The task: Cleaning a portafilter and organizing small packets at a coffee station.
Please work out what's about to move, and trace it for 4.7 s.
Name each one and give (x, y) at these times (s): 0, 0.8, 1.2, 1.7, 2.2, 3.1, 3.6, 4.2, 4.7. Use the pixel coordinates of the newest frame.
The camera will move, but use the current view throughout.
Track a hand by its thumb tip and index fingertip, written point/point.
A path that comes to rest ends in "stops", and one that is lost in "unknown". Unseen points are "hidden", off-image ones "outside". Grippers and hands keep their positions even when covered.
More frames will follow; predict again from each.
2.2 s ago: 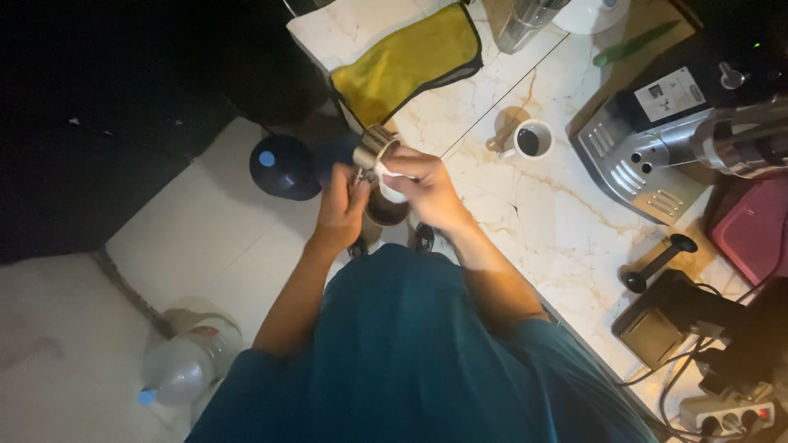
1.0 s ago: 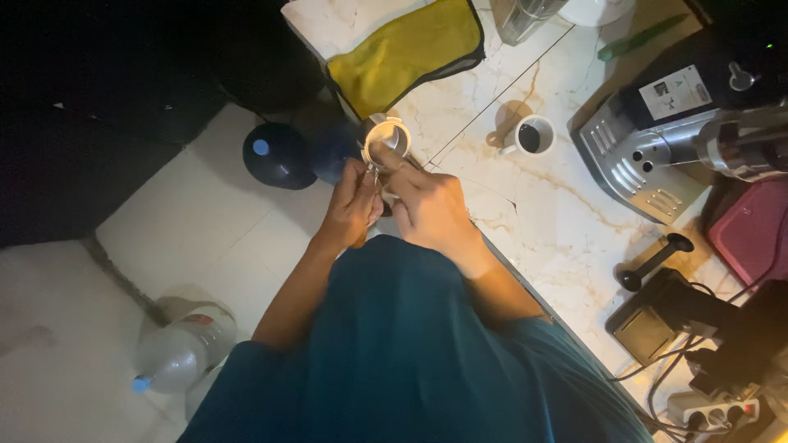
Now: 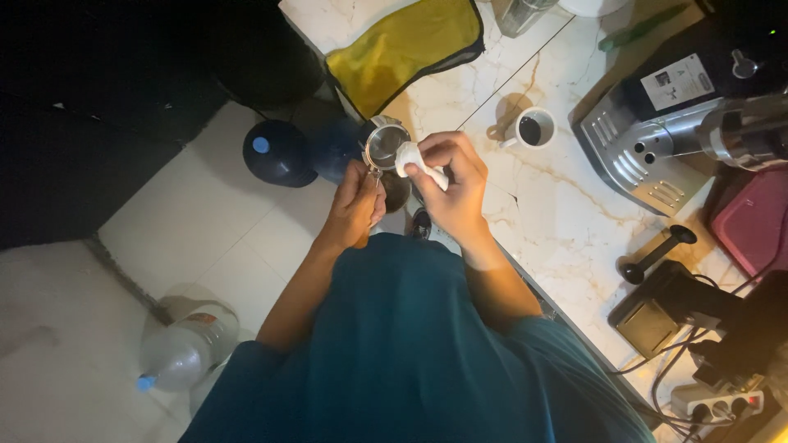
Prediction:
steel portafilter with wooden handle: (385, 153) (365, 144) (324, 127) (295, 50) (293, 32) (291, 0) (291, 10) (252, 45) (247, 57)
crumpled white tissue: (417, 164) (427, 172) hidden hidden hidden hidden hidden hidden (328, 126)
left hand: (369, 176)/(373, 182) (355, 167)/(364, 168) (339, 150)/(351, 148) (255, 49)/(248, 41) outside (275, 6)/outside (273, 8)/outside (263, 72)/(267, 86) (265, 94)/(272, 105)
right hand: (406, 165)/(424, 170) (402, 173)/(403, 169) (346, 189)/(351, 203) (275, 102)/(274, 104) (249, 62)/(245, 54) (315, 85)/(309, 80) (270, 104)/(264, 102) (253, 107)/(249, 111) (315, 115)/(295, 112)

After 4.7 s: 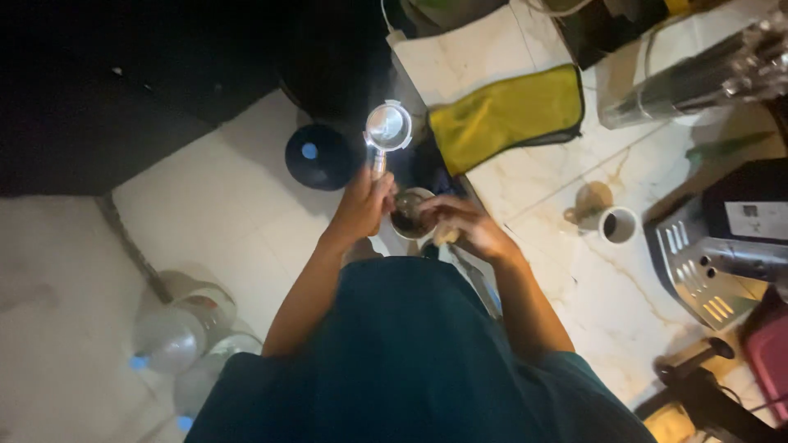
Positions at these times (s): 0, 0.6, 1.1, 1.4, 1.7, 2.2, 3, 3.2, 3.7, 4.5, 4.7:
steel portafilter with wooden handle: (385, 135) (408, 186) (432, 188) (449, 189) (453, 187) (445, 184) (442, 182) (439, 180) (438, 176) (428, 172) (429, 175)
crumpled white tissue: (448, 231) (480, 183) (500, 191) (473, 179) (471, 180) (452, 195) (459, 170) (455, 172) (456, 181) (444, 168) (447, 176)
left hand: (391, 177)/(390, 184) (403, 221)/(404, 228) (423, 238)/(430, 231) (439, 223)/(433, 233) (442, 219)/(432, 229) (433, 212)/(426, 216) (438, 219)/(432, 218) (429, 216)/(426, 215) (428, 214)/(422, 217) (420, 212)/(423, 206) (423, 218)/(422, 213)
right hand: (440, 217)/(416, 204) (477, 186)/(490, 172) (495, 190)/(506, 188) (472, 189)/(460, 190) (470, 193)/(461, 192) (455, 205)/(440, 189) (457, 193)/(448, 180) (466, 197)/(454, 195) (473, 209)/(454, 196) (432, 205)/(440, 193) (444, 204)/(447, 201)

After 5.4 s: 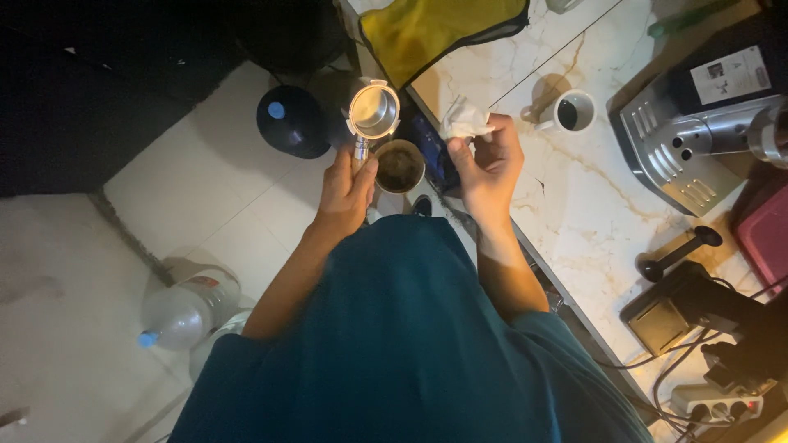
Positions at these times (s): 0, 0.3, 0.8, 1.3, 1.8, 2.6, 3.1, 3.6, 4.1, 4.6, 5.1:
steel portafilter with wooden handle: (371, 119) (373, 126) (390, 134) (371, 129) (394, 131) (377, 132) (388, 144) (434, 200) (438, 217) (435, 204) (423, 191)
crumpled white tissue: (464, 122) (463, 149) (411, 152) (462, 117) (411, 128) (446, 147) (456, 158) (544, 176) (545, 179) (540, 183) (446, 206)
left hand: (373, 161)/(374, 164) (375, 166)/(376, 166) (385, 170)/(371, 149) (371, 169)/(376, 167) (390, 175)/(387, 173) (369, 179)/(377, 175) (379, 184)/(387, 187) (404, 248)/(414, 241) (405, 267)/(415, 264) (403, 262)/(413, 250) (405, 253)/(410, 235)
right hand: (446, 137)/(468, 124) (444, 151)/(461, 152) (421, 145)/(407, 146) (468, 128)/(477, 123) (418, 139)/(409, 135) (455, 155)/(455, 158) (462, 168)/(464, 164) (547, 195)/(567, 194) (551, 193)/(573, 195) (551, 198)/(569, 196) (440, 248)/(449, 221)

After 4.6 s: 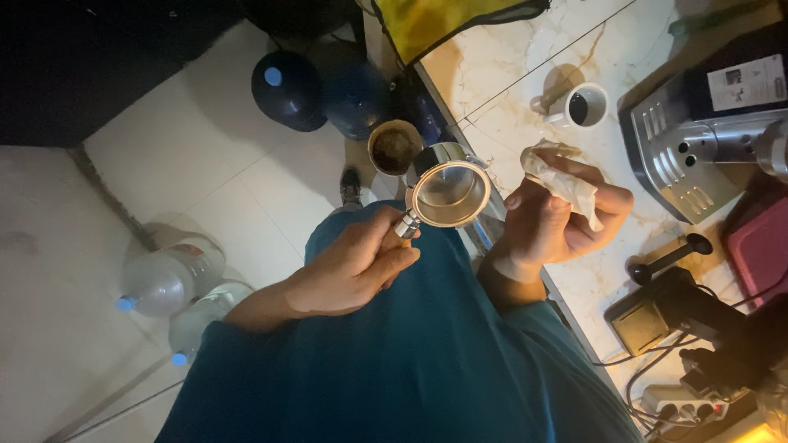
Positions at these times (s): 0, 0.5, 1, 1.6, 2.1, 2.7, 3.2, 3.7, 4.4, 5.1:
steel portafilter with wooden handle: (443, 193) (433, 179) (423, 157) (413, 149) (416, 147) (423, 142) (418, 152) (353, 123) (352, 134) (372, 133)
crumpled white tissue: (560, 180) (457, 196) (432, 171) (518, 196) (472, 211) (450, 188) (434, 172) (412, 166) (385, 156) (385, 156)
left hand: (407, 251)/(417, 239) (410, 241)/(416, 223) (406, 227)/(396, 212) (397, 209)/(393, 215) (396, 206)/(400, 206) (401, 199)/(393, 200) (392, 195)/(385, 189) (335, 166)/(327, 166) (327, 166)/(320, 167) (359, 177)/(354, 169)
right hand: (570, 196)/(587, 195) (449, 240)/(460, 213) (465, 180)/(433, 180) (536, 198)/(523, 192) (484, 201)/(472, 173) (424, 186)/(439, 127) (421, 177)/(440, 154) (409, 165)/(408, 170) (406, 168)/(401, 172) (376, 210)/(368, 225)

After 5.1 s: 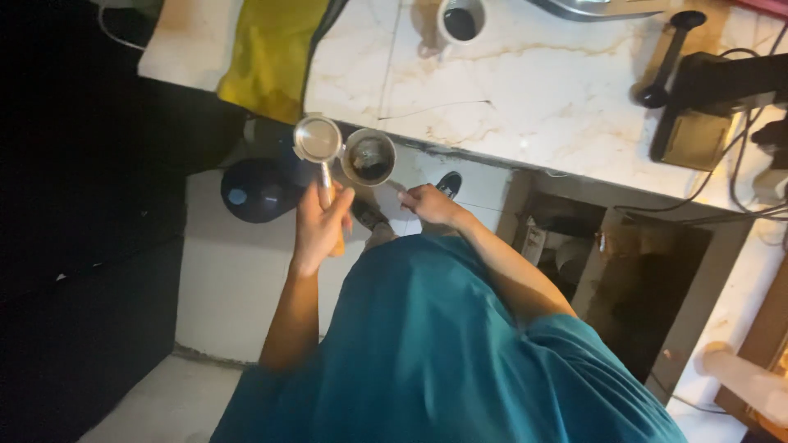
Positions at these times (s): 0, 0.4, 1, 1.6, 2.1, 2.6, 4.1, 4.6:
steel portafilter with wooden handle: (321, 154) (402, 100) (460, 41) (417, 42) (404, 73) outside stops
white coffee mug: (461, 21) (461, 21) (461, 21) (461, 21) (461, 21) (486, 93) outside outside
left hand: (350, 192)/(342, 190) (378, 155)/(356, 151) (377, 88)/(371, 94) (369, 79)/(355, 79) (368, 106)/(339, 97) (436, 118)/(434, 90) (713, 106)/(737, 72) (696, 117)/(727, 73)
right hand: (399, 197)/(408, 213) (439, 198)/(435, 185) (498, 175)/(499, 169) (488, 168)/(491, 161) (448, 160)/(453, 139) (443, 145)/(447, 126) unknown

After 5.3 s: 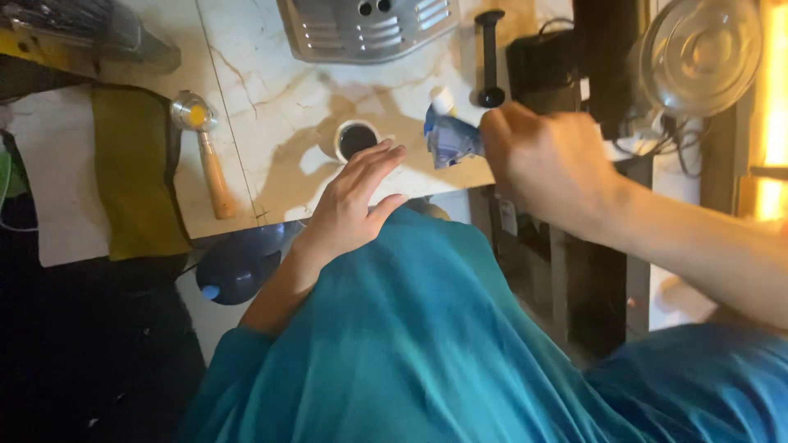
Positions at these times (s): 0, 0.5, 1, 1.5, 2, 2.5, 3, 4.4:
blue and yellow spouted pouch: (453, 138) (442, 200) (430, 214) (422, 201) (417, 184) (418, 184) (424, 185) (446, 203)
small white pouch cap: (441, 97) (418, 199) (399, 212) (384, 192) (382, 166) (377, 166) (320, 138) hidden
left hand: (402, 198)/(403, 157) (415, 221)/(406, 177) (412, 224)/(411, 208) (405, 199)/(385, 184) (378, 155)/(372, 164) (377, 161)/(376, 147) (323, 143)/(327, 131) (407, 181)/(388, 208)
right hand: (497, 128)/(509, 134) (472, 200)/(462, 208) (441, 227)/(449, 213) (427, 192)/(419, 186) (428, 177)/(422, 170) (429, 179)/(422, 175) (436, 180)/(428, 176) (458, 195)/(446, 195)

